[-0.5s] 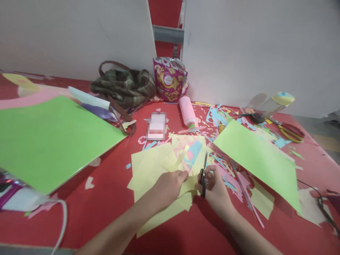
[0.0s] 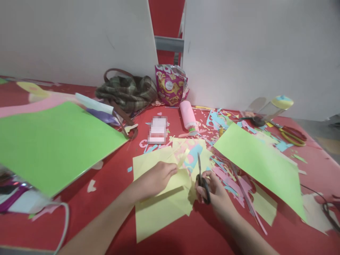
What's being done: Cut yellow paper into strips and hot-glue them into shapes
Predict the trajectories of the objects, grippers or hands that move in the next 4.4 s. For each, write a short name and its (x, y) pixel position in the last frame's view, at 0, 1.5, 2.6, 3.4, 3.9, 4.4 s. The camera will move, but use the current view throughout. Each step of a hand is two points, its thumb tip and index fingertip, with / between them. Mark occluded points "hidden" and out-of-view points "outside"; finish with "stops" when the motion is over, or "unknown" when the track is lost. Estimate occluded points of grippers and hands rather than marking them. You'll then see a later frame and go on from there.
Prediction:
wide yellow paper strip: (173, 183) (177, 162) (180, 163) stops
left hand: (177, 169)/(172, 181) (181, 150)/(184, 151) (184, 153)/(186, 152) stops
right hand: (198, 187)/(205, 180) (207, 193)/(198, 183) (205, 189)/(202, 182) (202, 189)/(203, 182) (200, 189)/(204, 184) (206, 191)/(203, 184)

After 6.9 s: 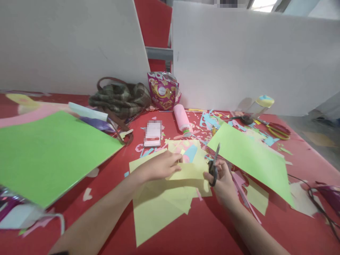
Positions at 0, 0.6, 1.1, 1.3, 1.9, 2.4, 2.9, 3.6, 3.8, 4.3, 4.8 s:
black-handled scissors: (215, 165) (209, 165) (193, 182) (196, 179) (198, 177) (196, 176) (203, 170) (205, 167) (205, 167) (205, 164) (207, 167)
large yellow paper sheet: (159, 204) (159, 204) (159, 204) (159, 204) (159, 204) (166, 203) (166, 204) (164, 165) (165, 155) (160, 187) (154, 191)
wide yellow paper strip: (186, 171) (172, 153) (165, 180) (172, 192) (185, 178) (185, 178) (185, 178) hidden hidden hidden hidden
wide yellow paper strip: hidden hidden hidden hidden hidden hidden hidden (143, 168) (131, 184) (115, 210) (115, 210)
left hand: (180, 167)/(180, 169) (161, 148)/(163, 151) (157, 168)/(156, 169) (165, 178)/(165, 175) (167, 157)/(166, 158) (166, 169)/(168, 156) (166, 165)/(168, 158) (158, 137)/(161, 137) (146, 132)/(150, 132) (147, 148)/(149, 154) (148, 160)/(154, 165)
right hand: (205, 173)/(215, 168) (206, 171)/(213, 168) (194, 190)/(196, 181) (198, 184)/(198, 176) (199, 180)/(204, 174) (198, 179)/(202, 174) (205, 173)/(209, 170) (207, 171)/(209, 169) (209, 172)/(208, 170) (197, 178)/(196, 174) (200, 177)/(196, 177)

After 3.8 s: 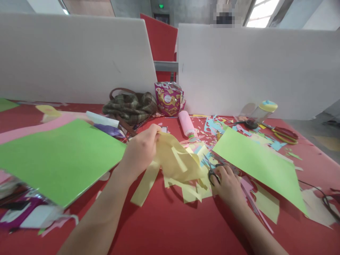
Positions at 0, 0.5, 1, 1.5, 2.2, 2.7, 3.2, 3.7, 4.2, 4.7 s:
large yellow paper sheet: (176, 157) (171, 189) (167, 191) (165, 213) (147, 215) hidden hidden (166, 172) (200, 163) (201, 161)
wide yellow paper strip: hidden hidden hidden hidden (201, 163) (181, 167) (183, 172) (217, 143) (228, 133) hidden
wide yellow paper strip: (146, 184) (135, 192) stops
left hand: (157, 137)/(160, 137) (157, 152)/(158, 157) (159, 163)/(164, 168) (158, 166)/(160, 181) (160, 162)/(156, 176) (156, 167)/(153, 182) (152, 159)/(159, 169) (164, 139)/(162, 128) (177, 164)/(179, 152) (181, 169)/(179, 162)
right hand: (216, 176)/(215, 174) (204, 183)/(203, 178) (207, 181)/(203, 181) (206, 182)/(203, 182) (218, 174)/(213, 173) (194, 176)/(191, 177) (196, 166)/(196, 172) (229, 148)/(228, 152) (238, 149)/(238, 143) (200, 175)/(190, 173)

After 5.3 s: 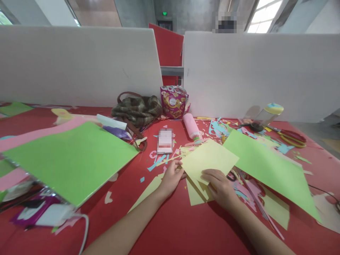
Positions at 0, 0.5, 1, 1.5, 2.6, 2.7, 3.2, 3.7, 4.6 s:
large yellow paper sheet: (209, 161) (209, 162) (206, 160) (200, 149) (201, 151) (199, 151) stops
left hand: (186, 168)/(182, 165) (186, 169)/(186, 167) (182, 166)/(184, 163) (179, 163)/(179, 157) (189, 173)/(191, 166) (189, 172)/(190, 166) (187, 170)/(188, 167) (188, 172)/(189, 167) (188, 175)/(195, 180)
right hand: (211, 182)/(201, 179) (209, 185)/(200, 182) (204, 188)/(201, 183) (210, 172)/(213, 173) unknown

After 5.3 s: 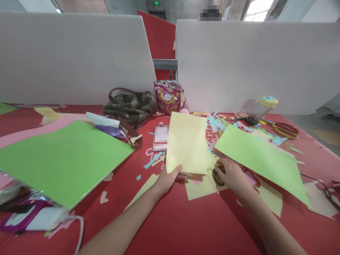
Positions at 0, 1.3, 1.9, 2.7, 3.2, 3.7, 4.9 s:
black-handled scissors: (218, 174) (212, 169) (203, 174) stops
large yellow paper sheet: (187, 143) (169, 133) (172, 134) stops
left hand: (184, 166)/(184, 166) (175, 158)/(176, 157) stops
right hand: (217, 167)/(216, 167) (216, 172)/(215, 170) (206, 179)/(203, 178) (205, 178)/(205, 177) (204, 178)/(206, 178) (203, 180)/(208, 180) (204, 177)/(208, 177)

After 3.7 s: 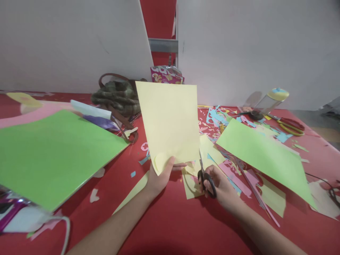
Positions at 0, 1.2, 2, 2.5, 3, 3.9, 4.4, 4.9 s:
large yellow paper sheet: (170, 125) (170, 125) (181, 130) (180, 130) (180, 130) (183, 130) stops
left hand: (175, 157)/(176, 156) (176, 156)/(176, 153) (180, 161)/(180, 159) (180, 161)/(182, 160) (181, 161)/(182, 160) (182, 162)/(181, 160) (182, 162)/(182, 161) (180, 160)/(180, 159)
right hand: (204, 180)/(209, 179) (205, 177)/(209, 176) (209, 174)/(207, 175) stops

